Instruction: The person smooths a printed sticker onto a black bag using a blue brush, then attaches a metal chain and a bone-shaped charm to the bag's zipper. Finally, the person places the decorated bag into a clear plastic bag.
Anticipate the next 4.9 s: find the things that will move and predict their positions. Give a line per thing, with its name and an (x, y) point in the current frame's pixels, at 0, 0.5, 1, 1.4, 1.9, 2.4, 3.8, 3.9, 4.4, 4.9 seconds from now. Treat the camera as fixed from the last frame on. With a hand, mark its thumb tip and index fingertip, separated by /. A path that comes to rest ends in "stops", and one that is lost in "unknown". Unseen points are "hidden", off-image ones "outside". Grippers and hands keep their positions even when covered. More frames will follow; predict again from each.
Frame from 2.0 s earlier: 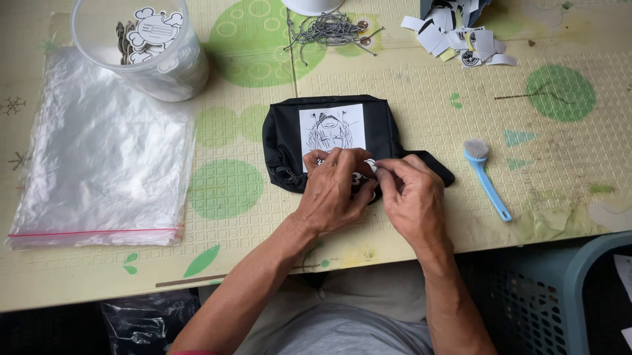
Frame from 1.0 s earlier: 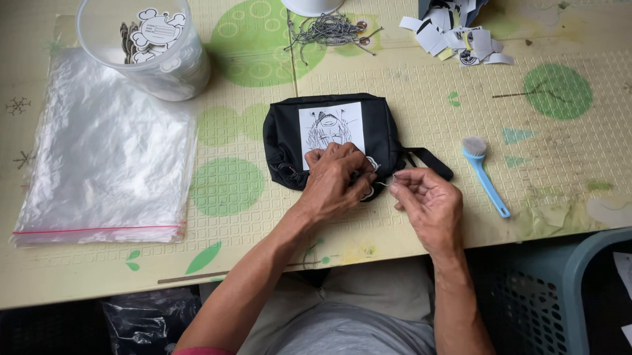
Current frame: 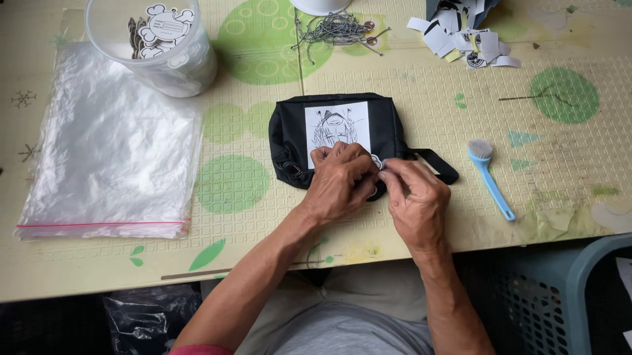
skull-and-crossbones tag with chain: (373, 166) (375, 165) (373, 167) (372, 166) (372, 166) (372, 172) (367, 174) (366, 174) (352, 164) (352, 164)
left hand: (374, 178)/(372, 178) (373, 178)/(373, 176) (375, 179)/(373, 174) (373, 180)/(373, 176) (370, 175)/(373, 170) (372, 177)/(370, 169) (356, 168)/(359, 155) (363, 167)/(359, 147) (331, 140)/(314, 136) (329, 143)/(314, 136)
right hand: (385, 167)/(383, 165) (386, 175)/(383, 175) (390, 175)/(384, 179) (388, 175)/(382, 182) (389, 174)/(383, 180) (390, 174)/(383, 182) (383, 181)/(385, 188) (384, 180)/(384, 185) (372, 180)/(383, 173) (371, 181)/(384, 173)

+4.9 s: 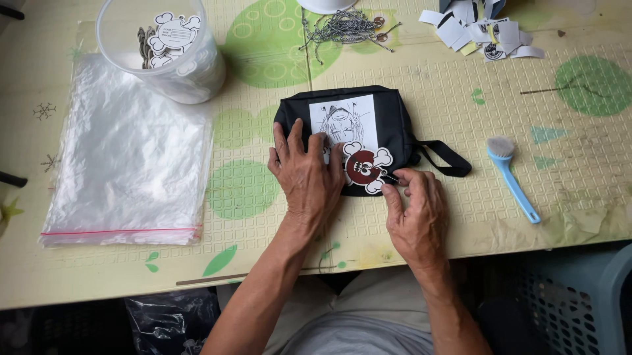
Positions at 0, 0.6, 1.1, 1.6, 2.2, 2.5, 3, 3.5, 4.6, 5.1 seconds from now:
skull-and-crossbones tag with chain: (363, 168) (365, 165) (370, 156) (372, 151) (373, 153) (370, 150) (367, 148) (365, 153) stops
small NAWRI sticker: hidden hidden hidden hidden hidden hidden hidden (481, 2) (326, 92) (327, 97)
left hand: (340, 146)/(324, 140) (339, 142)/(320, 139) (331, 137)/(319, 146) (335, 142)/(319, 132) (371, 163)/(364, 134) (368, 163)/(361, 128) (370, 161)/(347, 123) (363, 138)/(337, 127) (319, 82)/(324, 80) (316, 86)/(321, 83)
right hand: (383, 185)/(397, 176) (385, 188)/(397, 174) (386, 179)/(400, 164) (370, 168)/(375, 146) (487, 42)/(487, 25) (483, 23)/(478, 21) (478, 26)/(477, 18) (484, 22)/(485, 9) (331, 87)/(332, 75) (333, 100)/(333, 85)

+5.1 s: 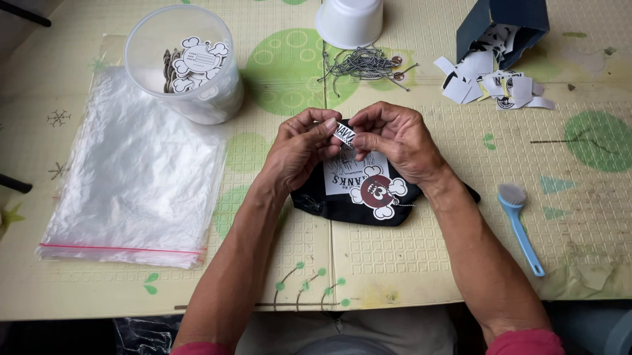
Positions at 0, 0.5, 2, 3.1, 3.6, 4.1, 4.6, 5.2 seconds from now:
black pouch with printed card: (354, 179) (354, 179) (354, 179) (354, 179) (354, 179) (348, 170) (350, 167) (355, 168)
small NAWRI sticker: (345, 134) (345, 135) (355, 110) (347, 133) (349, 130) (349, 156) (343, 155) (349, 155)
left hand: (334, 121)/(339, 118) (332, 122)/(337, 118) (333, 123)/(336, 115) (334, 124)/(337, 112) (337, 127)/(336, 120) (311, 132)/(290, 115) (309, 131)/(304, 112) (338, 156)/(337, 146)
right hand: (351, 139)/(352, 123) (358, 132)/(359, 120) (368, 118)/(374, 111) (357, 137)/(359, 128) (354, 136)/(355, 126) (354, 160)/(350, 152) (350, 168)/(347, 148) (409, 162)/(406, 142)

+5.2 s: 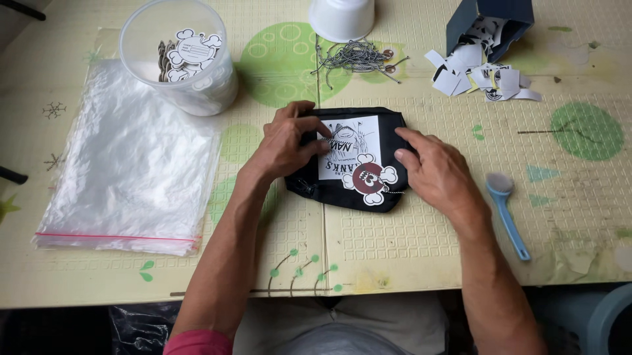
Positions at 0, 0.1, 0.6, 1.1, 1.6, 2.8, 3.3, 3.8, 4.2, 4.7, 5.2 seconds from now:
black pouch with printed card: (346, 158) (345, 161) (346, 188) stops
small NAWRI sticker: (340, 146) (339, 149) (339, 171) (334, 180) (327, 177) stops
clear plastic bag with red strip: (130, 156) (130, 156) (130, 156) (130, 156) (130, 156) (137, 160) (133, 153) (138, 162) (139, 171) (136, 179) (136, 173)
left hand: (329, 147)/(328, 137) (329, 154)/(328, 143) (322, 181)/(322, 169) (319, 187)/(321, 173) (270, 150)/(257, 133) (76, 146)/(67, 144) (40, 140)/(36, 144) (99, 105)/(94, 106) (138, 112)/(99, 149) (181, 131)/(149, 115) (158, 126)/(119, 112)
right hand: (398, 152)/(395, 133) (399, 155)/(397, 134) (403, 187)/(401, 162) (405, 188)/(401, 167) (407, 181)/(404, 164) stops

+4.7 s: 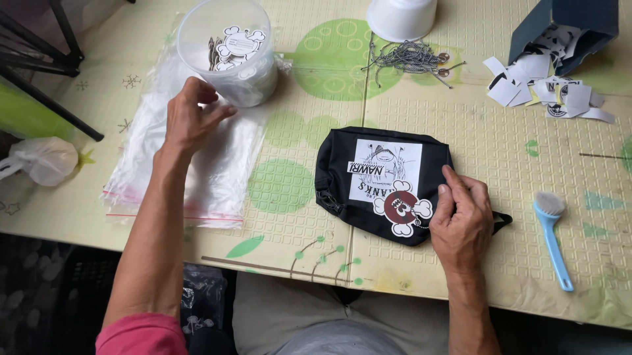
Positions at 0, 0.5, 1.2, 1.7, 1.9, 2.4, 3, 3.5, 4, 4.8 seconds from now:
black pouch with printed card: (383, 182) (382, 183) (383, 184) (385, 183) (387, 182) (436, 190) (438, 189) (430, 185) (417, 194) (348, 167)
clear plastic bag with red strip: (193, 148) (192, 144) (189, 142) (180, 152) (224, 175) (246, 176) (263, 169) (279, 168) stops
left hand: (236, 110)/(211, 93) (217, 104)/(186, 88) (131, 108)/(132, 114) (107, 131)/(77, 121) (148, 166)/(141, 148) (266, 202)/(254, 186) (326, 171)/(321, 183) (367, 159)/(363, 169) (356, 160)/(366, 153) (363, 158)/(371, 148)
right hand: (445, 185)/(444, 167) (445, 185)/(444, 166) (448, 188)/(449, 170) (448, 188)/(449, 169) (453, 188)/(453, 170) (504, 207)/(507, 187) (504, 206)/(516, 186) (502, 196)/(514, 176) (486, 191)/(494, 168) (412, 169)/(408, 150)

